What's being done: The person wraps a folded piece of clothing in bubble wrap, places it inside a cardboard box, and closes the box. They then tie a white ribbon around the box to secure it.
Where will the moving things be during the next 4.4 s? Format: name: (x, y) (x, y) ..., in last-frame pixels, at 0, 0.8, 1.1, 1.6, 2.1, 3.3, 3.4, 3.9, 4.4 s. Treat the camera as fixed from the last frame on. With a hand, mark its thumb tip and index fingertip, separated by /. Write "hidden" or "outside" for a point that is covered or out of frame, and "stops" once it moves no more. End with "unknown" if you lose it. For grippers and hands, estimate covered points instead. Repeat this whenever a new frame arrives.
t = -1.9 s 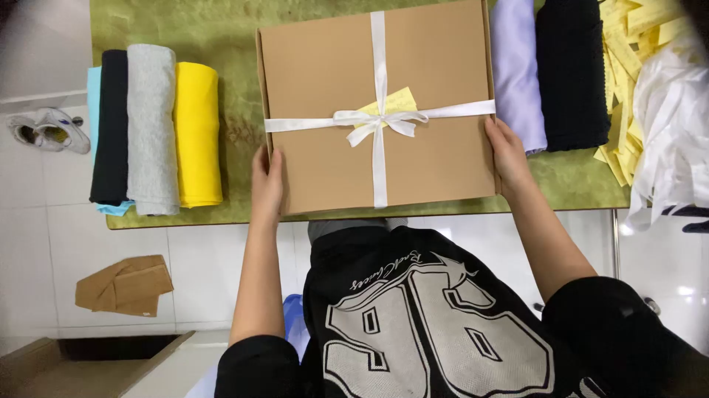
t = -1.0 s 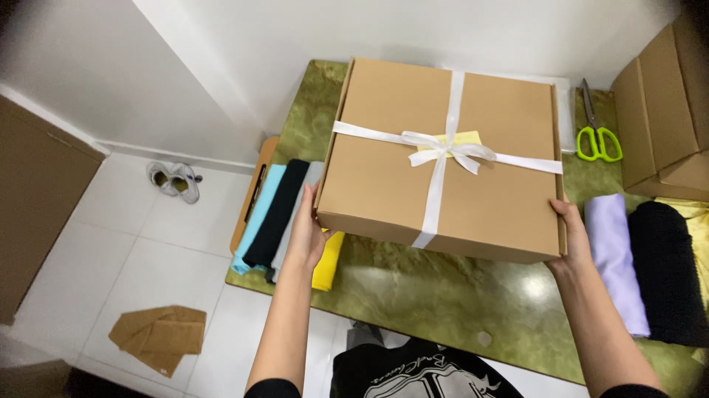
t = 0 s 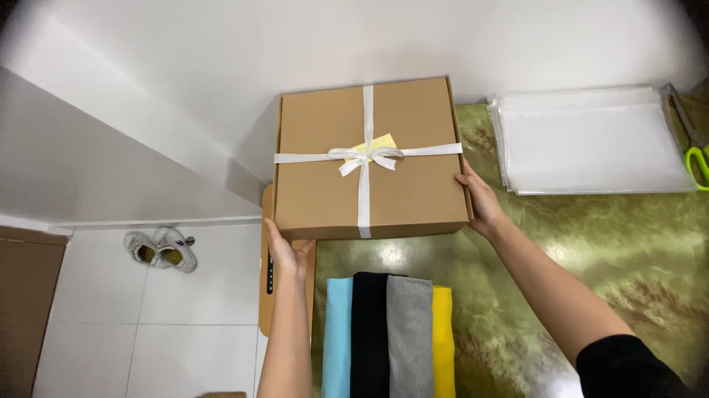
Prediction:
clear plastic zip bag: hidden hidden hidden hidden (591, 144) (601, 197) (601, 199) (600, 209) (603, 228)
left hand: (265, 207)/(270, 215) (348, 219)/(346, 230) (364, 227)/(357, 234) (490, 199)/(495, 197) (524, 190)/(494, 180) (534, 216)/(503, 197) (538, 217)/(508, 196) (506, 219)/(476, 202) (523, 231)/(495, 211)
right hand: (456, 179)/(458, 157) (466, 238)/(454, 233) (502, 253)/(488, 242) (694, 218)/(688, 208) (671, 200)/(674, 186) (659, 250)/(659, 241) (647, 249)/(646, 242) (643, 268)/(633, 253) (653, 276)/(641, 264)

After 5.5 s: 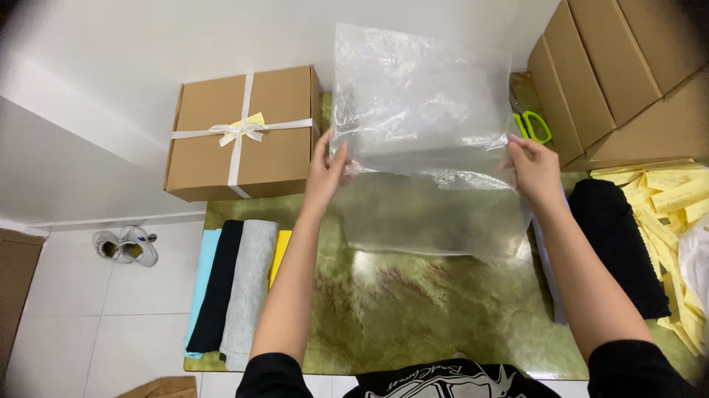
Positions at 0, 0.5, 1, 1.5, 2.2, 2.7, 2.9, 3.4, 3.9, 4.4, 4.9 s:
clear plastic zip bag: (427, 144) (421, 232) (415, 231) (418, 240) (425, 235) (425, 232) (423, 234) (422, 231) (422, 235) stops
left hand: (343, 144)/(330, 131) (380, 230)/(362, 202) (393, 266)/(388, 242) (369, 282)/(354, 257) (372, 288)/(357, 261) (371, 293)/(365, 266) (370, 295)/(364, 268) (370, 309)/(368, 306) (374, 315)/(369, 311) (375, 318)/(369, 314) (412, 308)/(388, 279)
right hand: (509, 146)/(507, 139) (454, 217)/(462, 197) (439, 252)/(443, 227) (421, 302)/(433, 275) (430, 286)/(439, 260) (382, 318)/(383, 296) (373, 324)/(373, 308) (373, 309)/(376, 304) (382, 317)/(383, 313) (393, 322)/(390, 315) (471, 305)/(472, 292)

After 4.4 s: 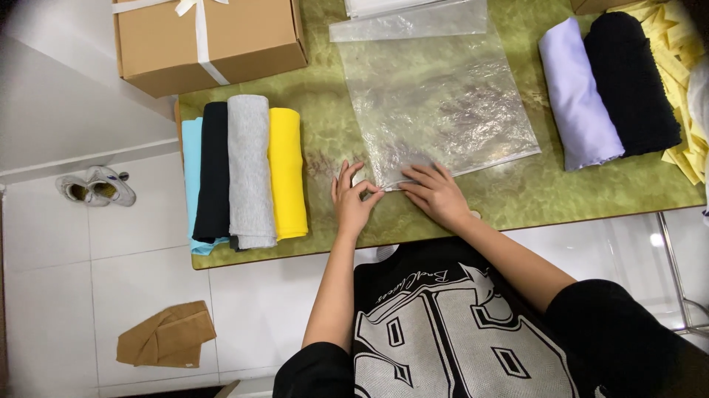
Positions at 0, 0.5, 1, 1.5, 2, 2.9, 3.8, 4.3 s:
clear plastic zip bag: (432, 94) (437, 97) (437, 85) (449, 98) (448, 92) (414, 63) stops
left hand: (384, 195)/(378, 192) (425, 174)/(397, 149) (446, 149)/(447, 128) (457, 115)/(467, 76) (468, 120)/(482, 80) (416, 136)/(400, 102) (253, 158)/(219, 151) (265, 159)/(232, 149)
right hand: (405, 193)/(401, 186) (484, 167)/(484, 153) (493, 154)/(492, 133) (434, 85)/(438, 55) (416, 56)/(422, 0) (463, 142)/(464, 127) (476, 129)/(476, 130) (450, 135)/(453, 146)

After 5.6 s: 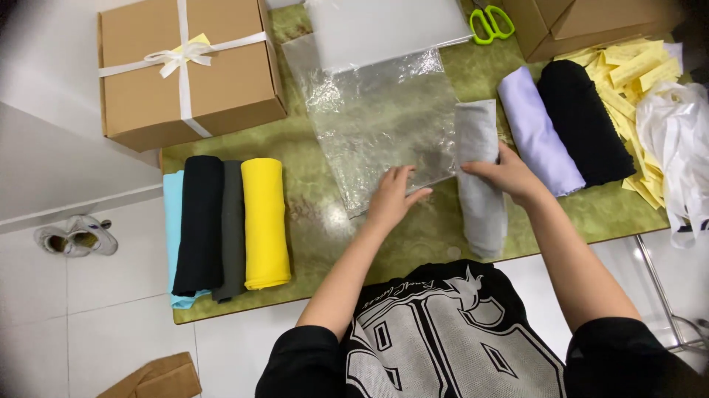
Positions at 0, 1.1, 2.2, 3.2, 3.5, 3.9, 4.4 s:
clear plastic zip bag: (377, 119) (388, 112) (390, 109) (394, 129) (407, 134) (408, 132) (396, 133)
light gray rolled garment: (481, 177) (448, 203) (415, 163) (421, 167) (433, 172) (434, 171) (408, 140)
left hand: (428, 191)/(415, 169) (370, 197)/(384, 165) (349, 197)/(331, 171) (361, 229)/(339, 195) (384, 221)/(351, 196) (383, 213)/(350, 193) (386, 224)/(346, 196)
right hand: (456, 169)/(473, 149) (426, 174)/(441, 178) (436, 142)/(434, 152) (450, 165)/(468, 170) (455, 191)/(462, 158) (419, 213)/(412, 180) (391, 178)/(383, 150)

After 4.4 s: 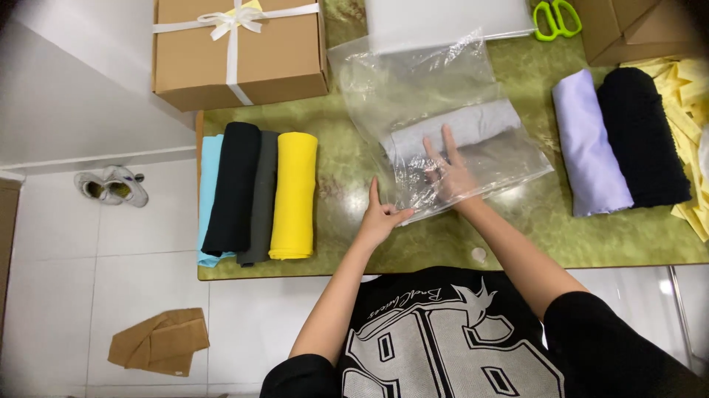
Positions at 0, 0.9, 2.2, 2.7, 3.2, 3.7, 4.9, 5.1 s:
clear plastic zip bag: (436, 124) (468, 141) (471, 132) (474, 140) (486, 167) (485, 153) (475, 167) (471, 167)
light gray rolled garment: (450, 132) (468, 139) (468, 92) (472, 89) (485, 115) (484, 78) stops
left hand: (413, 214)/(375, 181) (409, 227)/(392, 198) (415, 174)/(406, 181) (399, 164)/(401, 175) (419, 184)/(412, 189) (426, 189)/(412, 186) (401, 189)/(400, 189) (395, 186)/(391, 185)
right hand: (425, 169)/(421, 140) (510, 187)/(524, 159) (457, 123)/(452, 103) (486, 126)/(512, 95) (461, 146)/(466, 128) (455, 113)/(464, 93) (485, 248)/(519, 215) (478, 288)/(475, 260)

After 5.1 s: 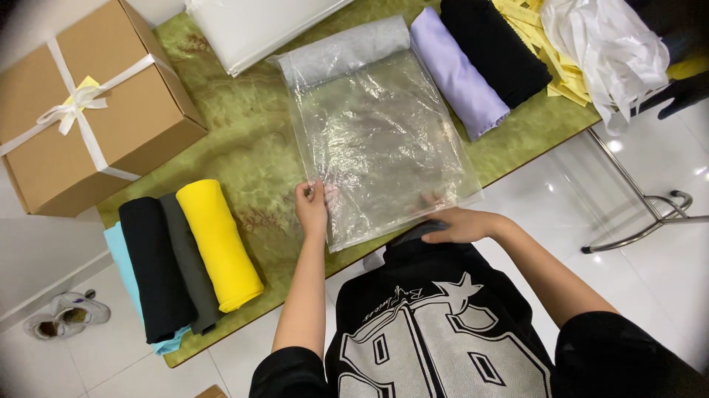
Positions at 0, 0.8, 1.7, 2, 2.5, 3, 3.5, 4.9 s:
left hand: (317, 184)/(314, 185) (340, 109)/(315, 78) (339, 120)/(317, 93) (327, 122)/(304, 98) (343, 158)/(329, 137) (330, 202)/(308, 185) (328, 231)/(310, 211) (340, 239)/(312, 217)
right hand: (417, 241)/(410, 216) (364, 86)/(361, 57) (327, 113)/(321, 90) (384, 88)/(387, 67) (342, 168)/(331, 145) (425, 159)/(421, 141) (337, 255)/(338, 243) (356, 244)/(357, 238)

